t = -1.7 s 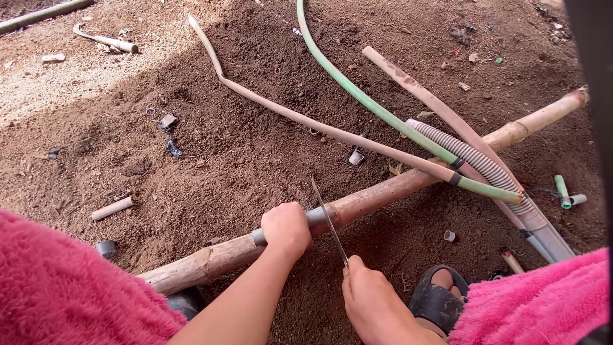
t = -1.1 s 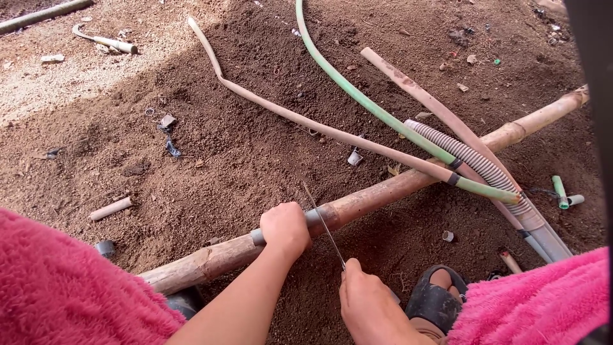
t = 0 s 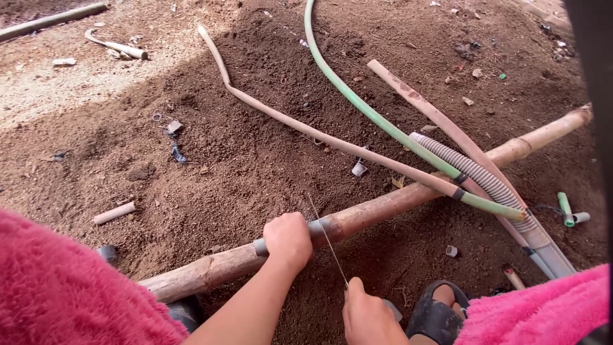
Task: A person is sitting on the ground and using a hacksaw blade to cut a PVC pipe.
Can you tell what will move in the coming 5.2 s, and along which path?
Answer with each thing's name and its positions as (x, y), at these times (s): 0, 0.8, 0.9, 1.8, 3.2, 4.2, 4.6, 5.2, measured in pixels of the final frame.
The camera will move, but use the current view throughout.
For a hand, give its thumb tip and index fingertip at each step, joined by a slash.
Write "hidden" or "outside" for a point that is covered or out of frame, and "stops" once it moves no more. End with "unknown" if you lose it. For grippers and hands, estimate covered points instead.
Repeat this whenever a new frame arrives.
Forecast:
thin metal hacksaw blade: (329, 241) (320, 217) (325, 233) (324, 234) (323, 228) (330, 240) (323, 223) (333, 246)
left hand: (298, 239)/(295, 239) (298, 244)/(296, 240) (297, 244)/(295, 240) (299, 245)/(293, 245) (306, 259)/(296, 246) (300, 241)/(297, 241) (303, 256)/(299, 243) (300, 245)/(299, 242)
right hand: (349, 300)/(355, 304) (336, 262)/(338, 278) (346, 290)/(349, 293) (343, 287)/(346, 296) (342, 278)/(344, 290) (352, 294)/(357, 306) (341, 269)/(345, 286) (353, 304)/(360, 313)

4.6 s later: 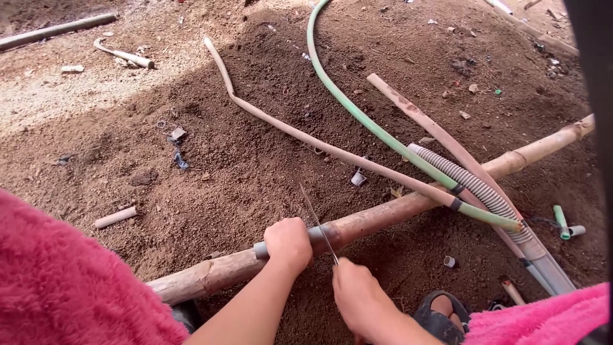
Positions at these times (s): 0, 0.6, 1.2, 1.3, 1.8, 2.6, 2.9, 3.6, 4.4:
thin metal hacksaw blade: (320, 225) (330, 248) (326, 239) (320, 222) (324, 251) (334, 243) (331, 243) (331, 245) (323, 234)
right hand: (337, 270)/(341, 287) (349, 305)/(355, 313) (345, 291)/(347, 301) (333, 268)/(338, 288) (342, 310)/(343, 316) (349, 277)/(356, 303) (348, 285)/(353, 307) (348, 281)/(354, 310) (335, 273)/(340, 303)

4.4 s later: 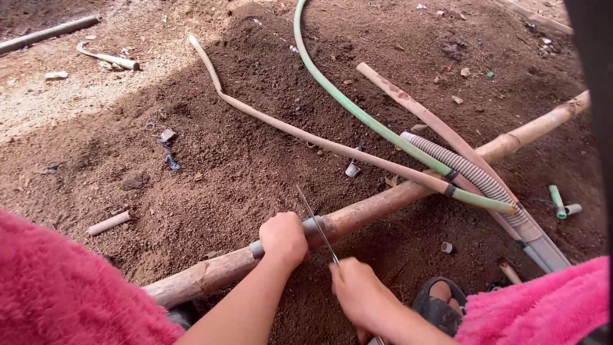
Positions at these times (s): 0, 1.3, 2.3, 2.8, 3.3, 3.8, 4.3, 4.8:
thin metal hacksaw blade: (321, 230) (317, 220) (317, 220) (318, 221) (324, 228) (321, 224) (323, 229) (332, 246)
left hand: (297, 256)/(292, 242) (295, 234)/(293, 237) (297, 231)/(294, 235) (296, 232)/(294, 236) (296, 232)/(296, 236) (299, 235)/(295, 238) (301, 236)/(296, 239) (299, 251)/(295, 239)
right hand: (334, 268)/(339, 298) (327, 247)/(333, 273) (327, 246)/(328, 268) (330, 253)/(330, 272) (335, 258)/(337, 280) (335, 256)/(336, 280) (338, 263)/(343, 287) (352, 292)/(358, 320)

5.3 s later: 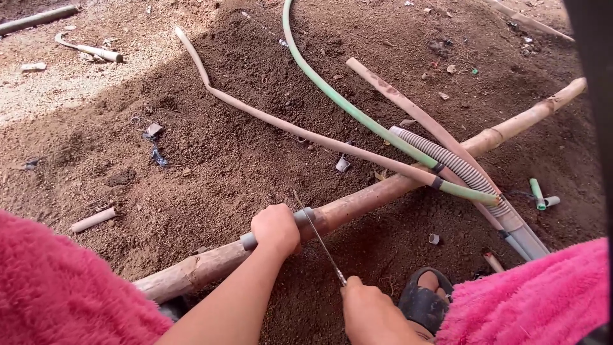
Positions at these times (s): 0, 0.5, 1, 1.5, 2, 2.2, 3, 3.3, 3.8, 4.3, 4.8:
thin metal hacksaw blade: (320, 239) (318, 229) (311, 222) (309, 221) (308, 220) (312, 223) (315, 235) (322, 232) (318, 232) (314, 228) (319, 237)
left hand: (290, 249)/(285, 234) (288, 226)/(284, 232) (285, 228)/(282, 232) (282, 233)/(281, 234) (285, 228)/(283, 233) (285, 226)/(283, 232) (288, 249)/(285, 235) (286, 230)/(284, 231) (284, 229)/(283, 232) (290, 231)/(284, 235) (284, 231)/(282, 234)
right hand: (351, 296)/(352, 299) (336, 263)/(340, 285) (330, 259)/(333, 275) (322, 249)/(329, 277) (322, 252)/(328, 276) (326, 256)/(334, 283) (343, 307)/(341, 320) (339, 265)/(350, 297) (337, 276)/(350, 302) (335, 269)/(340, 291) (347, 286)/(343, 307)

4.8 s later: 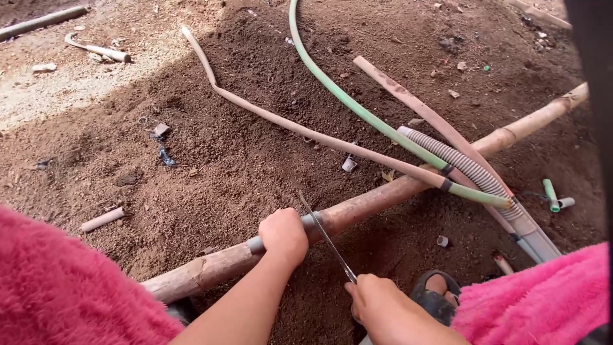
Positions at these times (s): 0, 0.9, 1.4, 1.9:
thin metal hacksaw blade: (328, 239) (337, 251) (312, 210) (315, 213)
right hand: (355, 290)/(350, 310) (359, 297)/(407, 310) (321, 238)/(325, 266) (327, 247)/(333, 277)

